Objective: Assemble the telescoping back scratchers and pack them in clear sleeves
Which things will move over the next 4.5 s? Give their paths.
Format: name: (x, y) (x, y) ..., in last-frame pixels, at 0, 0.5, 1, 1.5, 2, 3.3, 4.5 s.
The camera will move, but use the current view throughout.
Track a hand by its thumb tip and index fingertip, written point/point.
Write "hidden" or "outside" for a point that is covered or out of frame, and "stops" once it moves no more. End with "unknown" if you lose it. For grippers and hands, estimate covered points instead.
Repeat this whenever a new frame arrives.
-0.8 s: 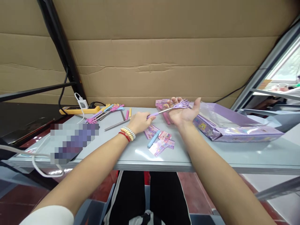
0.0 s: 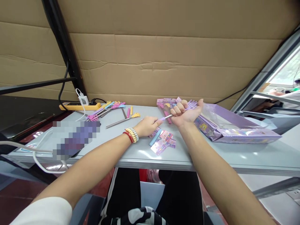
purple telescoping back scratcher: (169, 116) (164, 113) (140, 123) (141, 127) (136, 127) (137, 129) (155, 107)
left hand: (163, 121)/(155, 128) (156, 121)/(152, 125) (148, 138)/(140, 144) (147, 140)/(138, 147) (145, 139)/(137, 145) (146, 139)/(139, 145) (150, 112)/(147, 120)
right hand: (205, 96)/(188, 109) (201, 84)/(183, 103) (146, 75)/(147, 100) (148, 72)/(141, 102) (136, 75)/(136, 102) (135, 93)/(139, 114) (159, 100)/(161, 107)

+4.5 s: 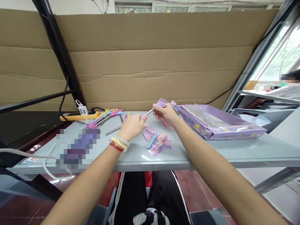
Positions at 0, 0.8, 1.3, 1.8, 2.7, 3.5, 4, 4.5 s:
purple telescoping back scratcher: (150, 112) (156, 104) (160, 106) (155, 105) (153, 113) (166, 111) (159, 115) (156, 115)
left hand: (146, 117)/(143, 124) (115, 107)/(117, 106) (111, 107)/(113, 105) (124, 102)/(122, 111) (147, 117)/(148, 115) (142, 114)/(143, 117) (134, 121)/(132, 121) (134, 123)/(135, 122)
right hand: (153, 106)/(155, 111) (208, 100)/(205, 103) unknown

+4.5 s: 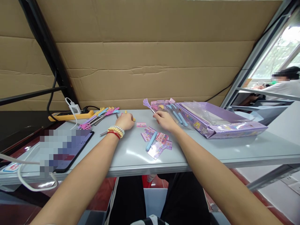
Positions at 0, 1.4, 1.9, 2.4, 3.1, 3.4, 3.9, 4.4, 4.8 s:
purple telescoping back scratcher: (155, 113) (166, 112) (156, 110) (157, 102) (140, 106) (140, 106) (140, 98) (155, 104) (151, 109)
clear plastic sleeve: hidden hidden hidden hidden hidden (203, 105) (161, 113) (145, 115) (143, 116)
left hand: (131, 123)/(132, 122) (136, 122)/(137, 124) (156, 121)/(154, 123) (153, 113)/(151, 119) (137, 111)/(137, 114) (137, 112)/(137, 115) (139, 106)/(141, 111) (142, 108)/(142, 120) (141, 106)/(141, 103)
right hand: (154, 115)/(155, 120) (163, 121)/(166, 121) (153, 107)/(155, 117) (154, 102)/(152, 112) (208, 122)/(209, 120) (211, 115)/(211, 113) (158, 104)/(152, 103) (149, 104)/(148, 113) (145, 108)/(149, 116)

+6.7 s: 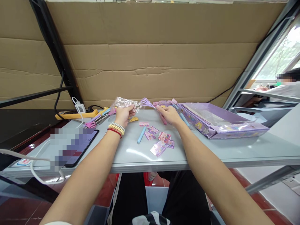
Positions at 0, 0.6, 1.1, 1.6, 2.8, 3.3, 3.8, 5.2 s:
purple telescoping back scratcher: (157, 109) (156, 112) (151, 112) (149, 112) (135, 106) (136, 106) (134, 104) (133, 107)
clear plastic sleeve: (127, 103) (127, 102) (135, 104) (120, 97) (128, 104) (129, 103) (128, 99) (132, 106)
left hand: (135, 105)/(133, 106) (139, 104)/(136, 106) (151, 114)/(149, 114) (145, 107)/(144, 109) (139, 102)/(138, 107) (140, 102)/(139, 107) (147, 108)/(146, 111) (141, 109)/(140, 113)
right hand: (156, 107)/(166, 119) (154, 110)/(165, 120) (150, 109)/(154, 115) (146, 110)/(148, 112) (153, 115)/(153, 113) (152, 114)/(151, 117) (148, 117)/(151, 119) (144, 131)/(140, 115)

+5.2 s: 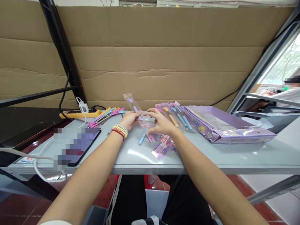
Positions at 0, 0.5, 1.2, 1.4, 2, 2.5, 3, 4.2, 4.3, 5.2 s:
purple telescoping back scratcher: (135, 109) (139, 106) (141, 108) (141, 112) (149, 111) (156, 108) (159, 107) (147, 105) (148, 107) (153, 114)
clear plastic sleeve: (134, 107) (137, 102) (138, 104) (138, 108) (148, 108) (157, 104) (161, 101) (148, 99) (152, 102) (157, 112)
pink and purple label card: hidden hidden hidden hidden hidden (154, 133) (154, 133) (154, 133) (156, 134) (175, 106)
left hand: (143, 111)/(142, 115) (147, 112)/(145, 113) (150, 117)/(147, 116) (150, 122)/(148, 119) (150, 126)/(152, 122) (152, 121)/(150, 118) (154, 121)/(151, 117) (143, 120)/(143, 118) (142, 121)/(142, 120) (139, 121)/(142, 121)
right hand: (145, 133)/(142, 116) (145, 123)/(147, 124) (147, 120)/(153, 124) (148, 123)/(154, 126) (146, 129)/(147, 119) (148, 124)/(148, 122) (148, 117)/(152, 122) (151, 127)/(158, 128) (152, 133)/(160, 131) (171, 109)/(173, 112)

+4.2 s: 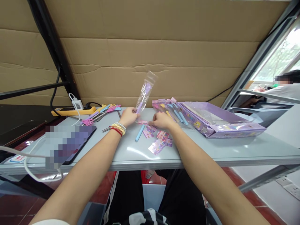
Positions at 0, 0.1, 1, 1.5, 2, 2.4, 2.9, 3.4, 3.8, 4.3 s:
purple telescoping back scratcher: (143, 101) (144, 103) (150, 110) (151, 112) (148, 112) (142, 107) (139, 105) stops
clear plastic sleeve: (145, 95) (149, 98) (154, 109) (154, 111) (152, 110) (147, 107) (144, 105) stops
pink and purple label card: (151, 129) (152, 130) (172, 102) (174, 102) (178, 101) (175, 103) (170, 104) (165, 105) (163, 108) (165, 106)
left hand: (140, 116)/(139, 115) (138, 117)/(138, 116) (136, 117)/(138, 117) (136, 118)/(140, 118) (138, 120)/(140, 116) (131, 110)/(127, 103) (130, 106)/(126, 102) (129, 105)/(125, 102) (131, 106)/(127, 102) (131, 106)/(128, 103)
right hand: (148, 124)/(155, 124) (148, 129)/(156, 128) (167, 106)/(170, 108) (171, 106)/(174, 106) (176, 104)/(176, 103) (173, 106)/(173, 105) (166, 107)/(174, 108) (166, 105)/(168, 107) stops

